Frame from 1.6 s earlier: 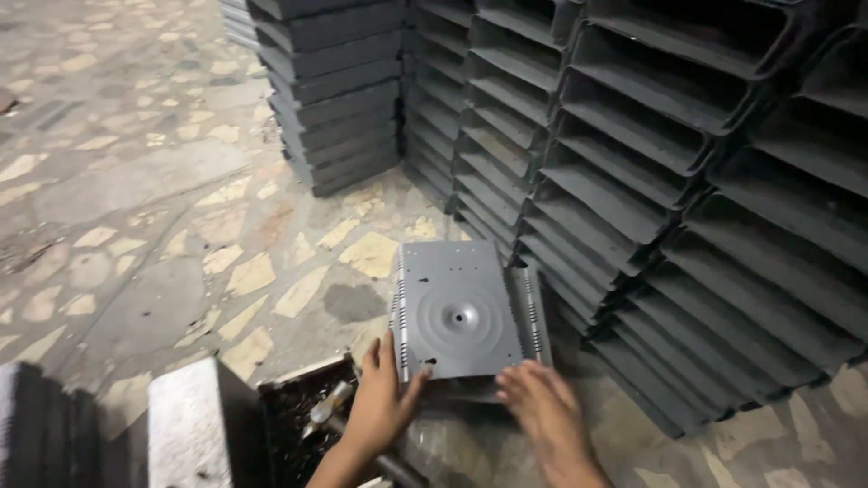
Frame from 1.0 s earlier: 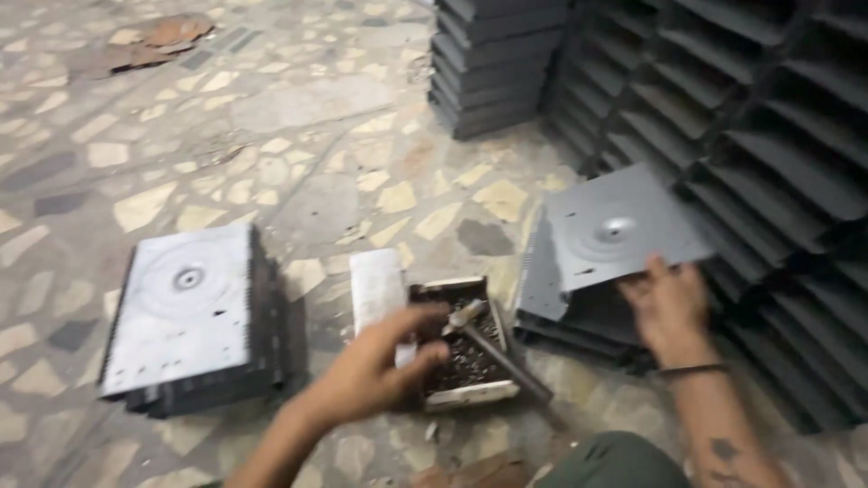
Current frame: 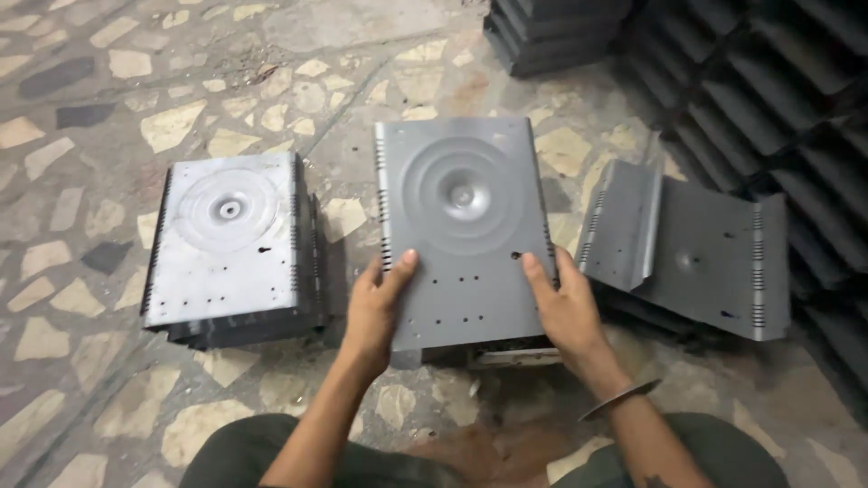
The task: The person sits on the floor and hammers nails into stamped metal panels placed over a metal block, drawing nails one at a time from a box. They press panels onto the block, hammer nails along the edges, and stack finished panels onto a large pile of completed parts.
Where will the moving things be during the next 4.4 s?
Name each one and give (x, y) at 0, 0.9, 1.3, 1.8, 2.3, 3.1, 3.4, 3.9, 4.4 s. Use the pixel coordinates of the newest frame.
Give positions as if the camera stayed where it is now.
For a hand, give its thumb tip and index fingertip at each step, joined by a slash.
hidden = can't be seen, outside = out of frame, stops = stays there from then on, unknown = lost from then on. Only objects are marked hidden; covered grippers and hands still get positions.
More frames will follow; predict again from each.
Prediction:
claw hammer with dark handle: hidden hidden hidden hidden hidden (556, 287) (598, 258) (525, 239) (551, 250)
right hand: (526, 258)/(523, 245) (522, 260)/(518, 257) (519, 260)/(519, 258) (520, 260)/(523, 257) (520, 259)/(520, 255) (574, 313)/(576, 298) (584, 261)/(584, 278) (520, 300)/(534, 303) (552, 322)/(568, 325)

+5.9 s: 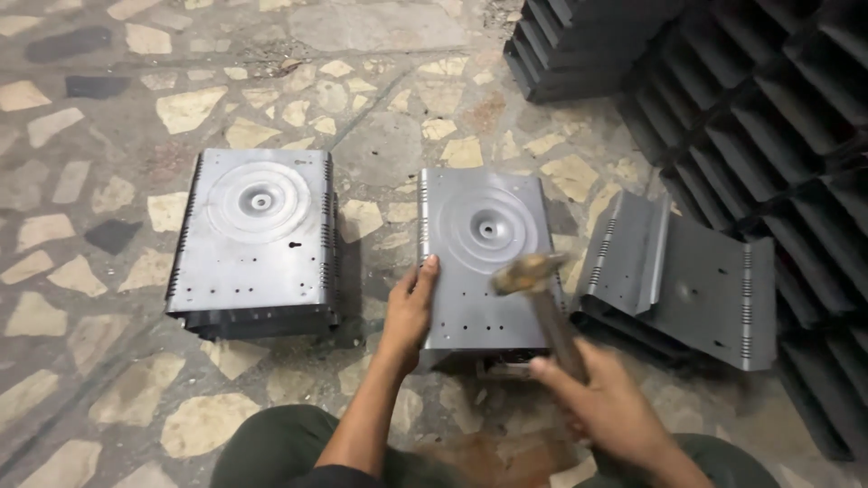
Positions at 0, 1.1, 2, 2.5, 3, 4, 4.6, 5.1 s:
grey stamped metal panel: (486, 258) (440, 208) (437, 203) (439, 205) (441, 212) (446, 221) stops
claw hammer with dark handle: (553, 325) (585, 342) (585, 342) (585, 342) (585, 342) (585, 342) (570, 285) (676, 265)
left hand: (429, 255)/(428, 261) (402, 221)/(395, 234) (405, 219)/(397, 230) (406, 219)/(397, 235) (404, 228)/(388, 239) (411, 244)/(383, 238) (411, 243)/(385, 236) (411, 244)/(377, 236)
right hand: (536, 362)/(548, 366) (523, 340)/(521, 323) (512, 292)/(509, 263) (515, 293)/(505, 267) (539, 272)/(516, 264) (528, 297)/(518, 287) (557, 309)/(566, 317) (608, 346)/(612, 331)

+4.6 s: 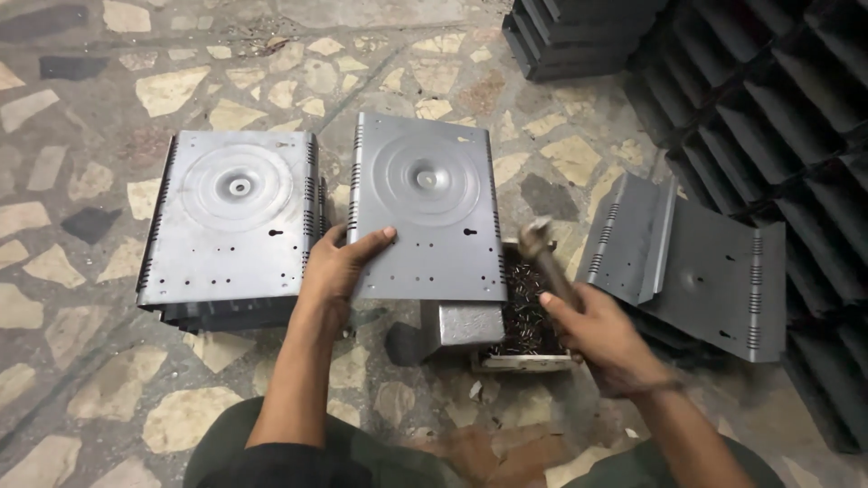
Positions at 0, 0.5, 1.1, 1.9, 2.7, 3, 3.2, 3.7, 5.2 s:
grey stamped metal panel: (426, 207) (425, 208) (427, 208) (364, 82) (227, 210) stops
claw hammer with dark handle: (556, 278) (677, 255) (728, 273) (565, 320) (543, 322) (545, 320) (544, 314) (562, 341) (562, 341)
left hand: (390, 233)/(365, 226) (391, 234)/(358, 227) (391, 234)/(366, 226) (281, 183)/(306, 162) (312, 224)/(299, 211) (312, 226)/(302, 213) (311, 224)/(300, 212) (415, 261)/(401, 235) (453, 285)/(454, 272)
right hand: (546, 302)/(556, 310) (599, 341)/(603, 325) (629, 338)/(643, 356) (551, 335)/(569, 331) (539, 346)/(557, 325) (539, 343)/(550, 324) (540, 331)/(542, 312) (500, 334)/(490, 322) (488, 286)/(493, 273)

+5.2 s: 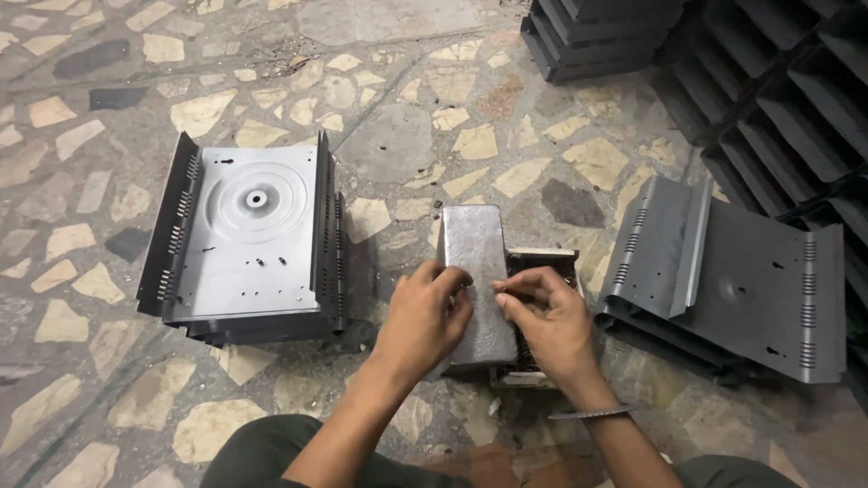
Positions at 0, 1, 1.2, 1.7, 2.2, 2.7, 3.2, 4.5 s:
grey stamped metal panel: (755, 285) (755, 285) (755, 285) (765, 290) (698, 203) (554, 139) (494, 252) (487, 255)
left hand: (466, 299)/(466, 285) (463, 300)/(460, 291) (463, 301)/(462, 291) (468, 295)/(437, 247) (482, 279)/(454, 221) (452, 237)/(407, 195) (443, 255)/(429, 262) (445, 258)/(426, 268)
right hand: (503, 298)/(509, 284) (495, 301)/(499, 264) (493, 302)/(499, 264) (673, 285)/(719, 285) (735, 260)/(764, 229) (699, 263)/(786, 194) (567, 278)/(558, 274) (552, 280)/(546, 282)

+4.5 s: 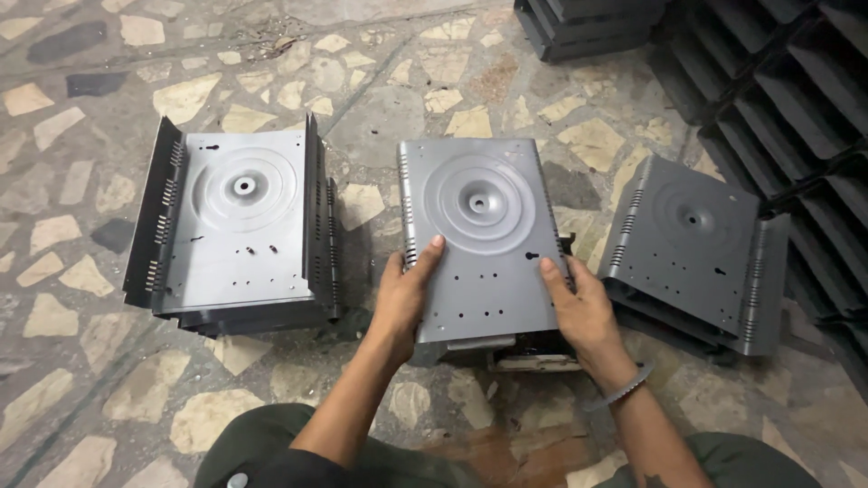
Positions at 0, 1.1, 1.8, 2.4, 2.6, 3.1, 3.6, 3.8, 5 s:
claw hammer with dark handle: hidden hidden (600, 319) (555, 283) (837, 301) (695, 253) (597, 260) (719, 281) (577, 283)
left hand: (438, 242)/(419, 253) (439, 242)/(411, 255) (442, 241)/(430, 250) (448, 237)/(435, 245) (450, 235)/(434, 245) (446, 237)/(434, 247) (448, 237)/(437, 246) (447, 237)/(433, 245) (451, 234)/(430, 243)
right hand: (547, 263)/(541, 265) (547, 262)/(543, 262) (586, 296)/(594, 307) (562, 333)/(563, 344) (715, 301)/(671, 312) (628, 289)/(622, 294) (572, 264)/(589, 291) (618, 268)/(619, 264) (551, 311)/(552, 312)

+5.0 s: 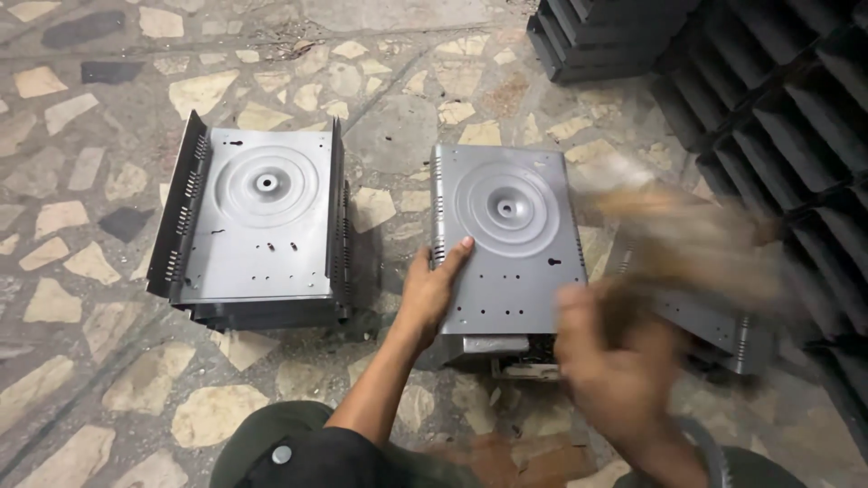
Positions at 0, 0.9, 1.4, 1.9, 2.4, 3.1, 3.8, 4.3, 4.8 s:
grey stamped metal panel: (509, 240) (451, 218) (442, 211) (440, 211) (440, 210) (444, 217) stops
claw hammer with dark handle: (637, 278) (602, 316) (604, 347) (604, 347) (604, 347) (604, 347) (604, 347) (589, 338) (603, 296)
left hand: (466, 241)/(440, 249) (410, 220)/(394, 235) (399, 215)/(394, 229) (397, 213)/(394, 224) (398, 212)/(397, 223) (397, 214)/(404, 230) (406, 219)/(400, 230) (407, 227)/(394, 238) (401, 226)/(369, 236)
right hand: (569, 316)/(568, 318) (574, 320)/(580, 324) (537, 343)/(537, 326) (541, 305)/(542, 293) (534, 303)/(527, 292) (561, 283)/(553, 270) (536, 304)/(524, 290) (547, 318)/(565, 305) (569, 312)/(576, 325)

